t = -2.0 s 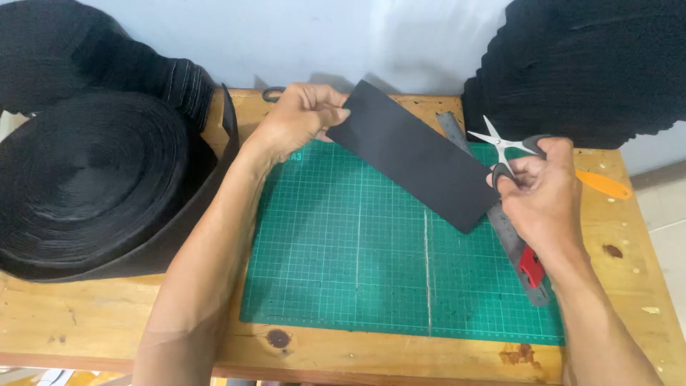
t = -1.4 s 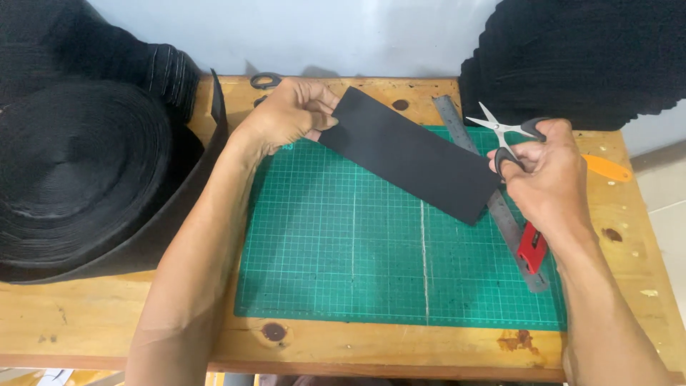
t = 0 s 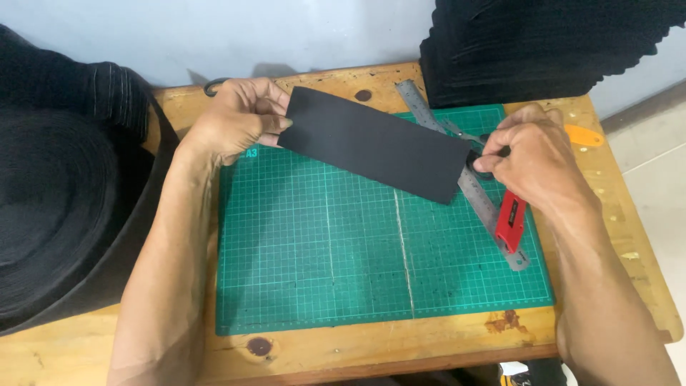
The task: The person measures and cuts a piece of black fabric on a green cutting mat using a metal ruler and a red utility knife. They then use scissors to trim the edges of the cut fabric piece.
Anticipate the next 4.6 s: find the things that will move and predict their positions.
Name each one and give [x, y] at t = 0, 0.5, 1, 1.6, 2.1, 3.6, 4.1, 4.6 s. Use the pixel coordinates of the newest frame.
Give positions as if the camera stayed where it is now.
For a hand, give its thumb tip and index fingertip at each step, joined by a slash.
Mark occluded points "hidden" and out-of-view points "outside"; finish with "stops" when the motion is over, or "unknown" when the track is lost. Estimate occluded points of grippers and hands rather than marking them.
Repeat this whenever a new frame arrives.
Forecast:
black rectangular fabric piece: [373, 145] [382, 155] [394, 225] [388, 240] [383, 234] stops
black-handled scissors: [475, 144] [459, 139] stops
left hand: [290, 126]/[291, 110] [296, 143]/[297, 123] [298, 241]/[315, 200] [293, 252]/[311, 212] [300, 275]/[300, 229] [290, 269]/[292, 225] [275, 244]/[284, 235] [291, 265]/[288, 227]
right hand: [475, 165]/[481, 164] [452, 161]/[464, 127] [454, 202]/[448, 183] [459, 220]/[451, 196] [457, 221]/[461, 216] [462, 235]/[459, 216] [469, 237]/[466, 217] [474, 234]/[472, 218]

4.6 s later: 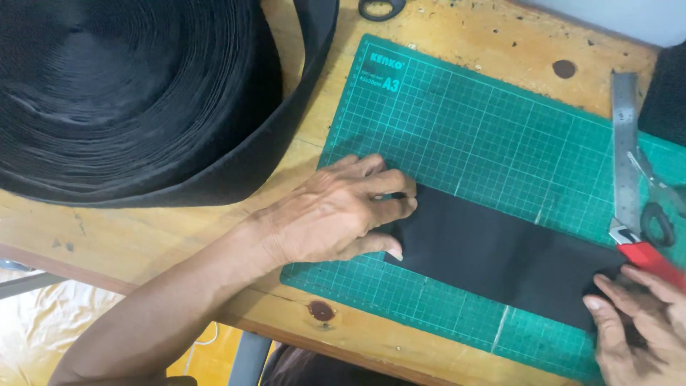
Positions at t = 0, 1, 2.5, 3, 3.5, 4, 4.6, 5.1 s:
black rectangular fabric piece: [504, 259] [514, 255] [522, 263] stops
left hand: [399, 253]/[411, 206] [415, 255]/[422, 206] [414, 263]/[417, 211] [416, 260]/[418, 209] [413, 260]/[425, 210] [419, 264]/[425, 213] [416, 263]/[421, 211] [414, 258]/[426, 206]
right hand: [595, 294]/[606, 277] [596, 294]/[613, 274] [610, 306]/[627, 288] [535, 301]/[506, 280] [610, 335]/[598, 310] [622, 336]/[599, 320] [609, 332]/[593, 316] [611, 338]/[600, 318]

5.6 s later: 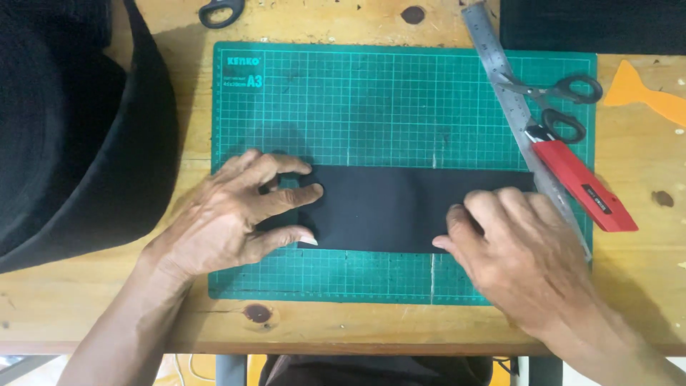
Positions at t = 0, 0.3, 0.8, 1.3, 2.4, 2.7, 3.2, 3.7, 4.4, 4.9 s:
left hand: [306, 243]/[317, 194] [306, 240]/[313, 197] [299, 242]/[305, 198] [296, 243]/[304, 198] [298, 242]/[311, 197] [300, 246]/[310, 194] [307, 245]/[314, 195] [305, 242]/[312, 194] [306, 245]/[311, 195] [305, 246]/[308, 197]
right hand: [436, 239]/[460, 215] [422, 254]/[405, 209] [465, 260]/[439, 209] [494, 248]/[486, 212] [520, 242]/[502, 218] [533, 237]/[506, 218] [495, 248]/[496, 225] [466, 237]/[433, 231] [439, 241]/[414, 233] [424, 250]/[395, 233]

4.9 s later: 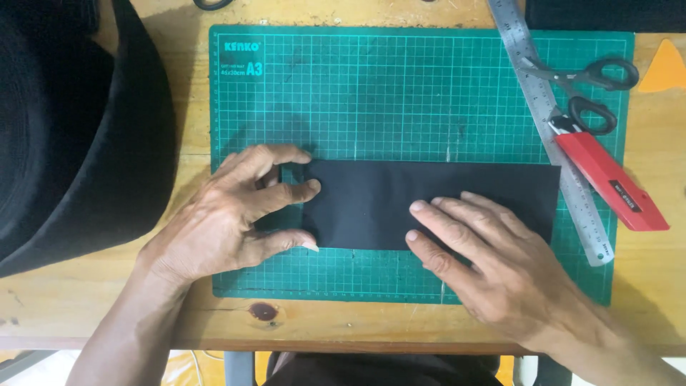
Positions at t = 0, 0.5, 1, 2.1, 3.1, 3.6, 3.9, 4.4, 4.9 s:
right hand: [440, 253]/[409, 235] [385, 258]/[356, 239] [393, 257]/[360, 238] [522, 259]/[520, 238] [533, 223]/[558, 211] [534, 221]/[557, 226] [534, 221]/[556, 224] [533, 222]/[555, 229] [531, 221]/[549, 227]

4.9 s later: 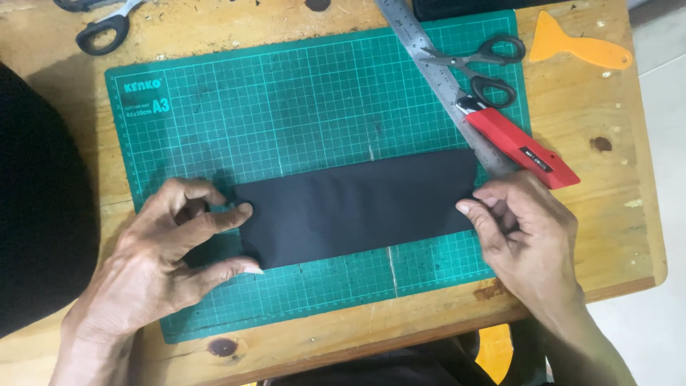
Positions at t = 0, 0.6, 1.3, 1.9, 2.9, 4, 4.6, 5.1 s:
black rectangular fabric piece: [359, 206] [358, 208] [357, 208] [357, 208] [356, 204] [341, 205] [345, 197] [345, 197]
red utility knife: [519, 145] [519, 145] [519, 145] [519, 145] [519, 145] [519, 145] [506, 137] [549, 118]
left hand: [248, 275]/[246, 214] [248, 273]/[246, 213] [247, 271]/[245, 212] [246, 266]/[240, 217] [238, 261]/[234, 212] [450, 197]/[443, 201] [468, 234]/[461, 183] [466, 232]/[462, 178]
right hand: [461, 202]/[477, 204] [464, 201]/[468, 207] [462, 216]/[457, 197] [465, 212]/[461, 191] [468, 214]/[464, 194] [462, 214]/[454, 201] [522, 171]/[531, 152] [497, 212]/[508, 183]

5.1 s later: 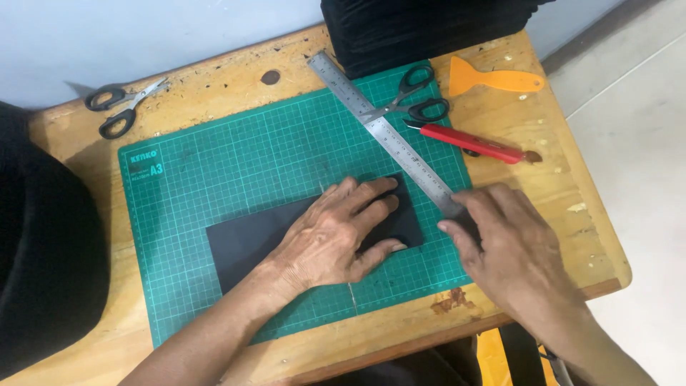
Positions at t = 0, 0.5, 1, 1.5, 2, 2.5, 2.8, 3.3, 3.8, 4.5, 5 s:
metal ruler: [390, 139] [390, 139] [391, 143] [407, 153] [401, 163] [376, 172] [375, 184] [381, 192] [384, 194] [395, 214] [399, 215]
left hand: [401, 246]/[395, 200] [400, 246]/[394, 200] [399, 246]/[393, 201] [399, 244]/[393, 200] [399, 247]/[392, 202] [390, 229]/[377, 197] [393, 232]/[385, 196] [403, 243]/[386, 190] [400, 239]/[386, 197] [399, 238]/[385, 181] [403, 240]/[389, 186]
right hand: [444, 229]/[455, 201] [442, 224]/[456, 192] [454, 225]/[465, 196] [473, 234]/[485, 208] [458, 248]/[455, 222] [438, 269]/[424, 255] [400, 288]/[399, 274] [407, 145]/[402, 119] [409, 222]/[412, 209] [397, 344]/[420, 297] [413, 350]/[428, 313]

